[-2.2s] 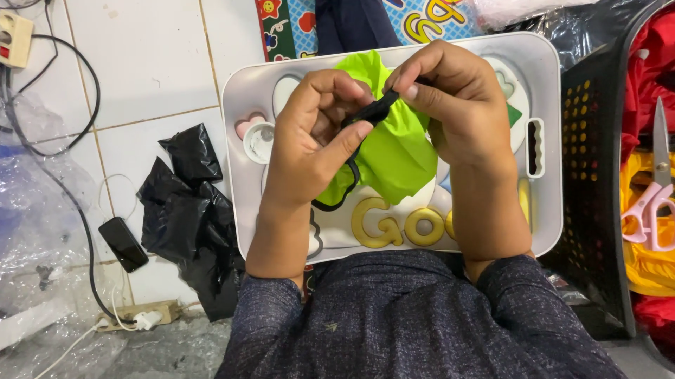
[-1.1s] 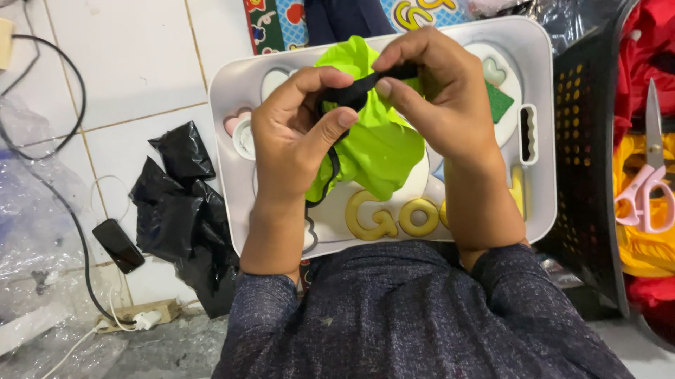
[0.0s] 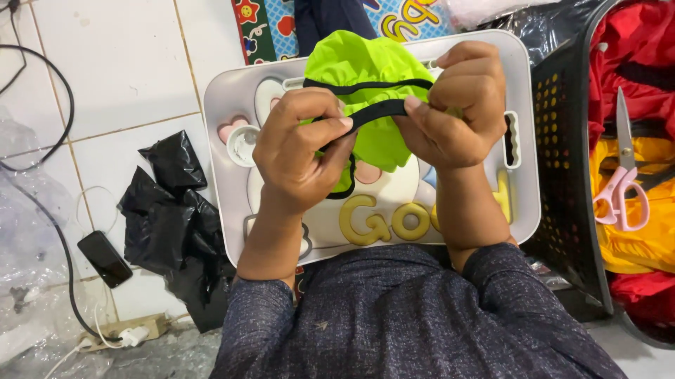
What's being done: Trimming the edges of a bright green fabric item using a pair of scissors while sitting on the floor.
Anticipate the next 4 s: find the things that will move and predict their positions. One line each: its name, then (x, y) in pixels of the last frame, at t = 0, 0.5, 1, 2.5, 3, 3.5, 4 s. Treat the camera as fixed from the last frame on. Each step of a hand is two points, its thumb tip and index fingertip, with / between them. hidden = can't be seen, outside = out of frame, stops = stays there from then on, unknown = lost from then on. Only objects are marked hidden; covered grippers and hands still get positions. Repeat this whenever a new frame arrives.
bright green fabric item with black trim: (369, 95) (360, 121) (357, 154) (366, 136) (384, 132) (367, 138) (360, 145)
pink-handled scissors: (625, 165) (625, 165) (625, 165) (625, 165) (625, 165) (629, 164) outside
left hand: (356, 123)/(345, 126) (355, 114)/(352, 106) (369, 114)/(358, 104) (362, 111)/(360, 101) (361, 98)/(355, 91) (353, 102)/(353, 92) (352, 102)/(354, 94)
right hand: (393, 93)/(412, 108) (360, 111)/(374, 109) (372, 97)/(375, 105) (487, 109)/(488, 104) (516, 160)/(531, 147) (624, 198)/(643, 192) outside

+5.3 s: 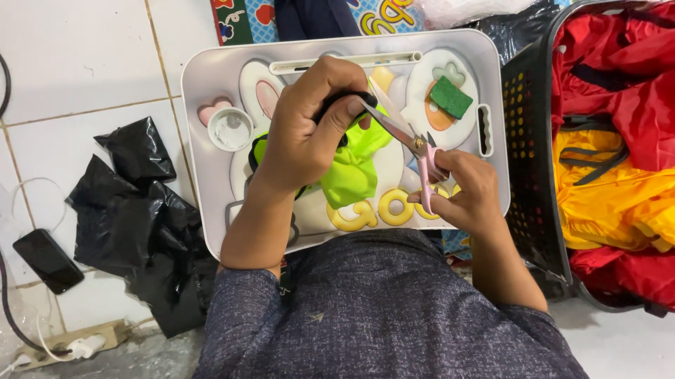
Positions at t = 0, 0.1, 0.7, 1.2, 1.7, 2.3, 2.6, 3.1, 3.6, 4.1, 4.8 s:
bright green fabric item with black trim: (348, 156) (347, 157) (350, 157) (351, 155) (350, 130) (355, 123) (356, 123) (358, 127) (354, 149) (353, 153) (349, 185)
pink-handled scissors: (420, 145) (419, 146) (421, 152) (425, 156) (428, 164) (429, 161) (429, 163) (444, 160) (429, 152) (440, 149) (433, 153)
left hand: (366, 104)/(362, 97) (364, 104)/(363, 100) (363, 106)/(360, 101) (364, 108)/(364, 97) (366, 98)/(376, 95) (372, 100)/(370, 94) (374, 104)/(371, 96) (376, 106)/(374, 99) (370, 105)/(367, 97) (370, 105)/(366, 99) (368, 113)/(374, 108)
right hand: (407, 199)/(432, 168) (409, 197)/(431, 166) (416, 208)/(432, 170) (418, 214)/(435, 177) (417, 212)/(434, 186) (416, 215)/(434, 180) (418, 217)/(434, 182) (423, 225)/(443, 182) (416, 206)/(442, 176) (422, 199)/(441, 175) (432, 197)/(449, 173)

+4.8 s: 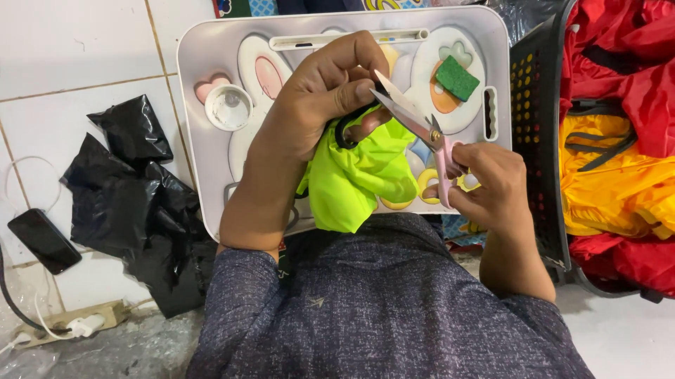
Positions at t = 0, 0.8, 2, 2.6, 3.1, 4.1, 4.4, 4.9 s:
bright green fabric item with black trim: (353, 168) (351, 170) (343, 167) (357, 138) (359, 140) (361, 147) stops
pink-handled scissors: (437, 139) (443, 134) (473, 117) (452, 138) (449, 137) (447, 141) (452, 138) (625, 113)
left hand: (376, 91)/(382, 87) (376, 92)/(383, 86) (372, 85)/(367, 81) (380, 77)/(375, 68) (384, 81)/(377, 75) (385, 87)/(382, 79) (388, 90)/(393, 79) (383, 110)/(363, 85)
right hand: (432, 185)/(451, 160) (435, 184)/(458, 152) (444, 178)/(481, 143) (432, 198)/(461, 169) (440, 192)/(465, 166) (432, 205)/(464, 168) (440, 189)/(462, 163) (587, 164)/(604, 165)

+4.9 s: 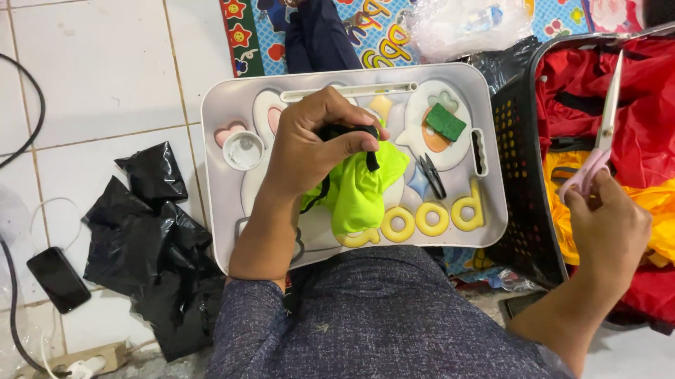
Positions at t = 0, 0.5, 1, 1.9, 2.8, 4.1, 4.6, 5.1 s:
bright green fabric item with black trim: (359, 179) (365, 179) (370, 173) (372, 152) (394, 139) (370, 149) (377, 148) (377, 151)
pink-handled scissors: (603, 145) (561, 181) (556, 174) stops
left hand: (375, 148)/(358, 129) (385, 133)/(366, 130) (376, 131)/(378, 127) (352, 125)/(367, 111) (394, 133)/(381, 119) (348, 98)/(344, 93) (360, 102)/(351, 102) (362, 96)/(346, 96)
right hand: (577, 192)/(592, 192) (564, 182)/(582, 184) (399, 127)/(398, 129) (405, 93)/(400, 97) (405, 94)/(412, 91) (374, 102)/(369, 92) (367, 106)/(381, 94) (379, 114)/(385, 106)

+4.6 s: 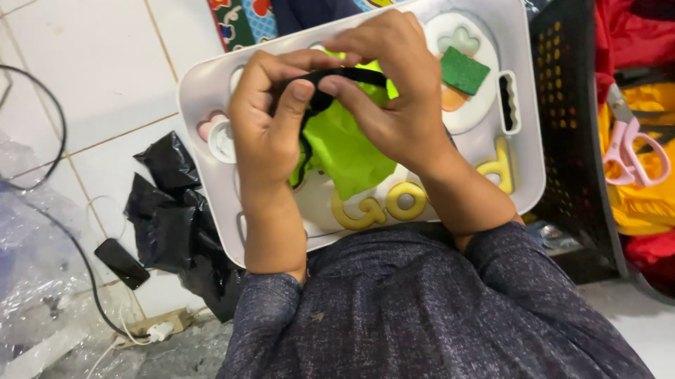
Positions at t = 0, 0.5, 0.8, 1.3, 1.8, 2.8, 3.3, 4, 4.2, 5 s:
bright green fabric item with black trim: (343, 132) (340, 137) (336, 129) (311, 140) (312, 141) (339, 145) (345, 141) stops
pink-handled scissors: (623, 124) (623, 124) (638, 110) (639, 125) outside (393, 105) (398, 108) (397, 105) (401, 104) (417, 98)
left hand: (309, 82)/(303, 81) (305, 75)/(292, 77) (290, 75)/(284, 85) (246, 73)/(265, 70) (253, 75)/(270, 71) (283, 88)/(302, 87) (293, 90)/(305, 89) (295, 88)/(304, 85) (299, 90)/(305, 87) (314, 98)/(313, 85)
right hand: (325, 80)/(334, 66) (339, 89)/(340, 80) (628, 89)/(656, 99) (641, 166)/(666, 161) outside (413, 149)/(428, 127) (422, 145)/(429, 125) (417, 138)/(430, 125) (425, 132)/(436, 127) (433, 128)/(463, 113)

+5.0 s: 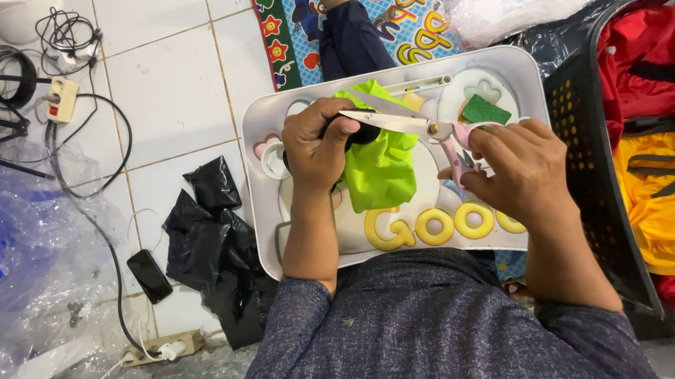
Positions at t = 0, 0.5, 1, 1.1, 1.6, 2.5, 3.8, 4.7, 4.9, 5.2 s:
bright green fabric item with black trim: (378, 153) (375, 151) (380, 146) (380, 146) (386, 141) (382, 138) (383, 136) (383, 135) (374, 133) (369, 139)
pink-handled scissors: (437, 130) (449, 128) (506, 122) (512, 122) (584, 122) (652, 162) (649, 175) (635, 169) stops
left hand: (357, 119)/(355, 113) (368, 126)/(363, 117) (358, 107)/(360, 95) (358, 109)/(360, 95) (371, 117)/(356, 102) (365, 116)/(358, 97) (374, 125)/(358, 109) (380, 117)/(377, 110) (375, 116)/(368, 118) (369, 115)/(368, 122)
right hand: (448, 160)/(474, 146) (479, 146)/(495, 144) (513, 165)/(522, 149) (516, 164)/(531, 146) (563, 169)/(579, 146) (649, 203)/(644, 196) (652, 215)/(673, 202) (399, 117)/(412, 129) (398, 119)/(404, 122) (398, 116)/(392, 112)

